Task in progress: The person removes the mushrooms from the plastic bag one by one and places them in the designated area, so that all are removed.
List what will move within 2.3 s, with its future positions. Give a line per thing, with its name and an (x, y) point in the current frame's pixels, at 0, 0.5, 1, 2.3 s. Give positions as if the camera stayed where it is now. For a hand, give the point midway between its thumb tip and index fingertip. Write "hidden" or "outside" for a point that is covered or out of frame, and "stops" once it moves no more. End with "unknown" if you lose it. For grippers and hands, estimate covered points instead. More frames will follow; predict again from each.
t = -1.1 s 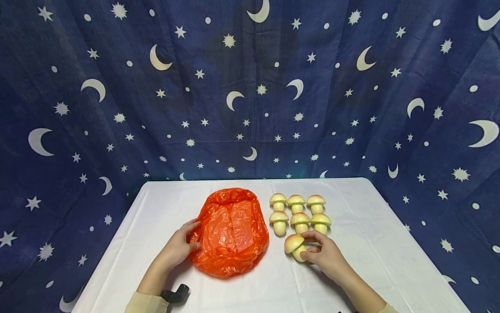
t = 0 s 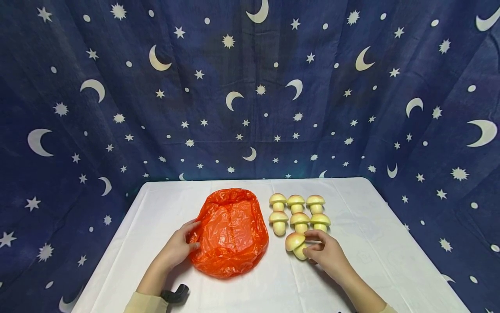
right hand: (305, 244) (309, 240) (312, 234) (298, 245)

